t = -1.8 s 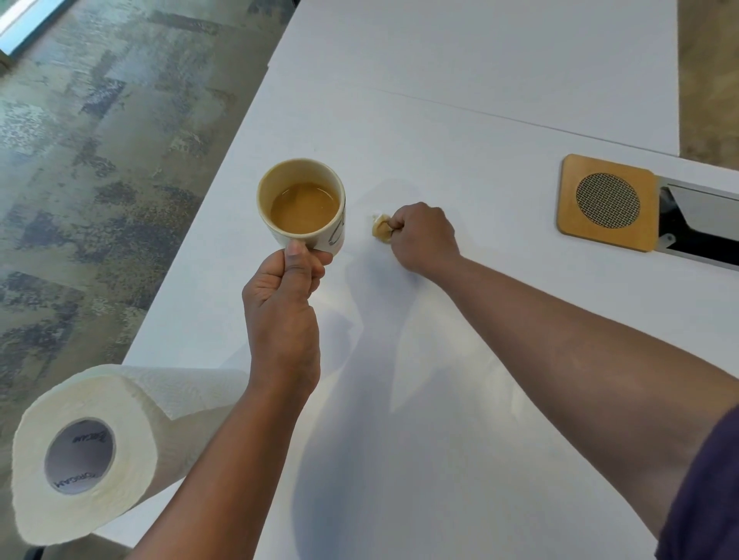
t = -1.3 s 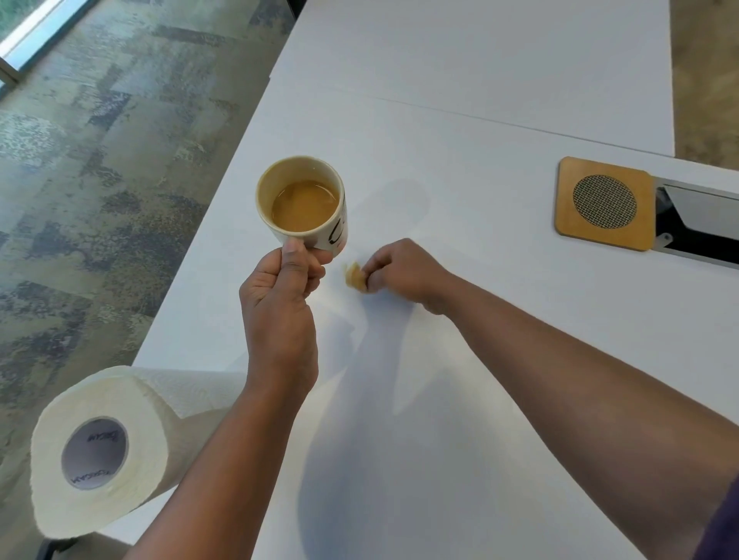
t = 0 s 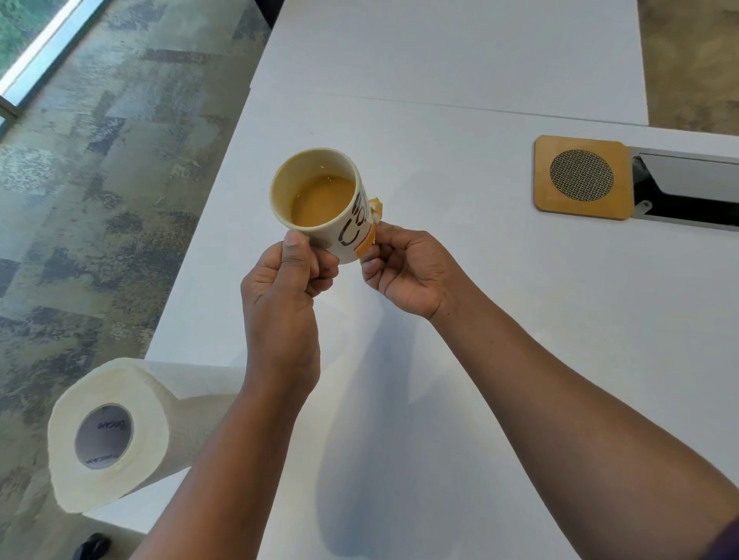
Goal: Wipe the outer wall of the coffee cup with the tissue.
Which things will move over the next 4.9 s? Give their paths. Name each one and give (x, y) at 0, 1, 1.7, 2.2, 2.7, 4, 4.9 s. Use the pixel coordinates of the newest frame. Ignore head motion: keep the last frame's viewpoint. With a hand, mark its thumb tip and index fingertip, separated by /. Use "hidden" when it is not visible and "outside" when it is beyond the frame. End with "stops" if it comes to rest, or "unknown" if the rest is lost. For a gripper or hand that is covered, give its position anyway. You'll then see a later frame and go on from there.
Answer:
cream coffee mug with lettering: (324, 204) (329, 205) (327, 211) (315, 195) (328, 207) (327, 209) (325, 220)
crumpled stained tissue: (375, 210) hidden hidden (351, 263) hidden hidden (388, 238)
left hand: (292, 235)/(323, 268) (295, 238)/(324, 279) (290, 240)/(317, 283) (285, 229)/(308, 265) (294, 241)/(316, 281) stops
right hand: (366, 237)/(360, 231) (331, 285)/(325, 277) (362, 238)/(354, 229) (347, 284)/(343, 273) (338, 263)/(324, 252) (341, 266)/(325, 259) (379, 266)/(376, 256)

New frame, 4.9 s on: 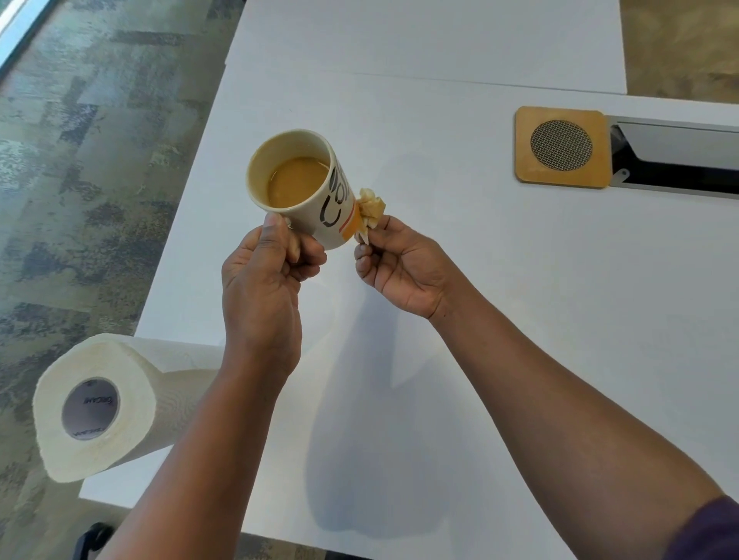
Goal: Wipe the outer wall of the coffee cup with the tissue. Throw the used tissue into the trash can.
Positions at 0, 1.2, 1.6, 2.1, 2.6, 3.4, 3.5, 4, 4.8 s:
cream coffee mug with lettering: (303, 188) (300, 190) (284, 189) (303, 204) (307, 208) stops
crumpled stained tissue: (369, 210) (366, 174) (413, 203) (410, 220) (405, 228) (399, 238) (399, 239) (396, 242) (252, 487)
left hand: (272, 220)/(298, 255) (270, 225)/(293, 261) (265, 226)/(284, 257) (291, 233)/(315, 257) (302, 235)/(317, 254) (301, 238)/(332, 238) (302, 237)/(331, 239) (307, 235)/(301, 244) (253, 514)/(241, 512)
right hand: (362, 239)/(359, 229) (362, 197)/(359, 193) (407, 226)/(406, 217) (404, 241)/(403, 231) (399, 251)/(399, 240) (394, 260)/(394, 249) (394, 262)/(394, 251) (392, 267)/(391, 255) (269, 508)/(255, 505)

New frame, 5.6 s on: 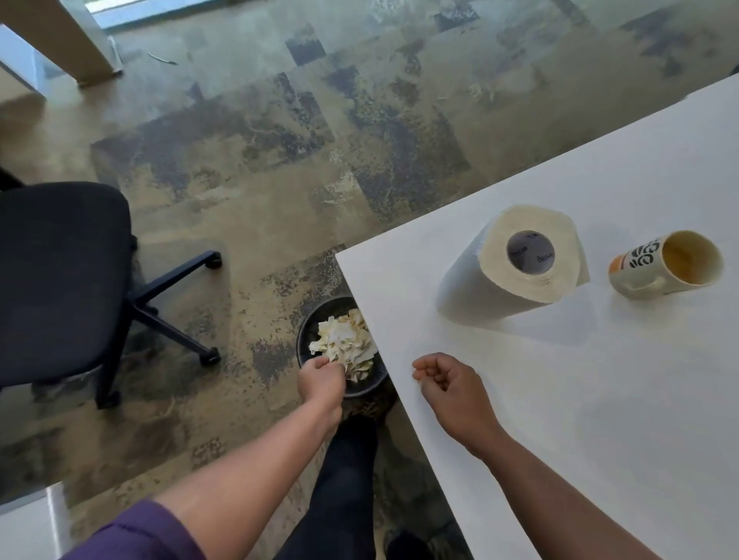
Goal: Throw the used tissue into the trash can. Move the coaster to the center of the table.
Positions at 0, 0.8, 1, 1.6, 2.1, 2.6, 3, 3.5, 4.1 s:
square wooden coaster with mesh center: outside outside outside outside outside outside outside (733, 529) (726, 520)
left hand: (339, 363)/(331, 356) (550, 392)/(565, 391) (669, 430)/(706, 434) outside outside outside (685, 482)/(717, 470) (665, 495)/(691, 481) (664, 494)/(683, 472)
right hand: (425, 379)/(414, 369) (601, 455)/(591, 408) (733, 515)/outside outside outside outside outside outside outside

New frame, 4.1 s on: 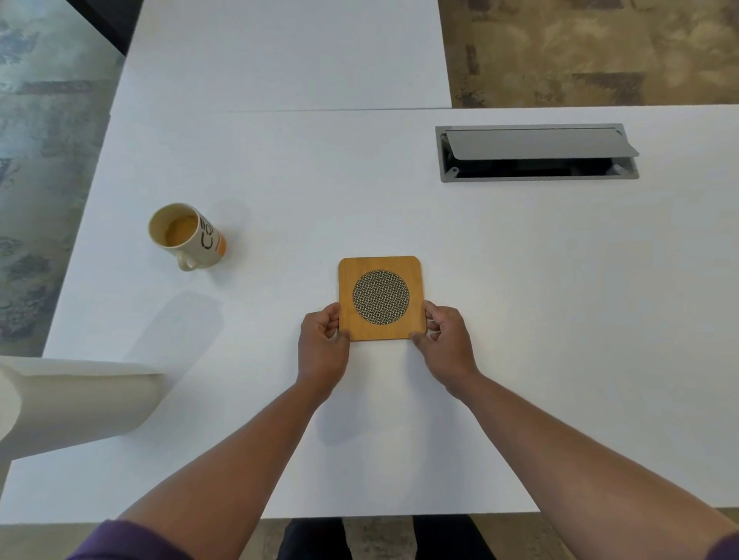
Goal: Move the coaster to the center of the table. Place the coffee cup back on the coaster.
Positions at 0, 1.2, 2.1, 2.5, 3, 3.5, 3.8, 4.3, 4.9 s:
cream coffee mug with lettering: (187, 236) (187, 236) (187, 236) (181, 234) (229, 222) (338, 249) (374, 275) (382, 284) (382, 287)
left hand: (342, 334)/(339, 308) (342, 336)/(355, 313) (124, 247)/(138, 241) (118, 245)/(163, 225) (170, 235)/(202, 213) (286, 259)/(315, 242) (322, 279)/(353, 263) (331, 287)/(360, 274) (357, 284)/(348, 258)
right hand: (413, 336)/(419, 301) (418, 337)/(407, 315) (218, 234)/(232, 217) (196, 239)/(170, 230) (241, 231)/(241, 209) (364, 261)/(361, 237) (396, 287)/(378, 261) (405, 297)/(394, 266) (409, 297)/(418, 266)

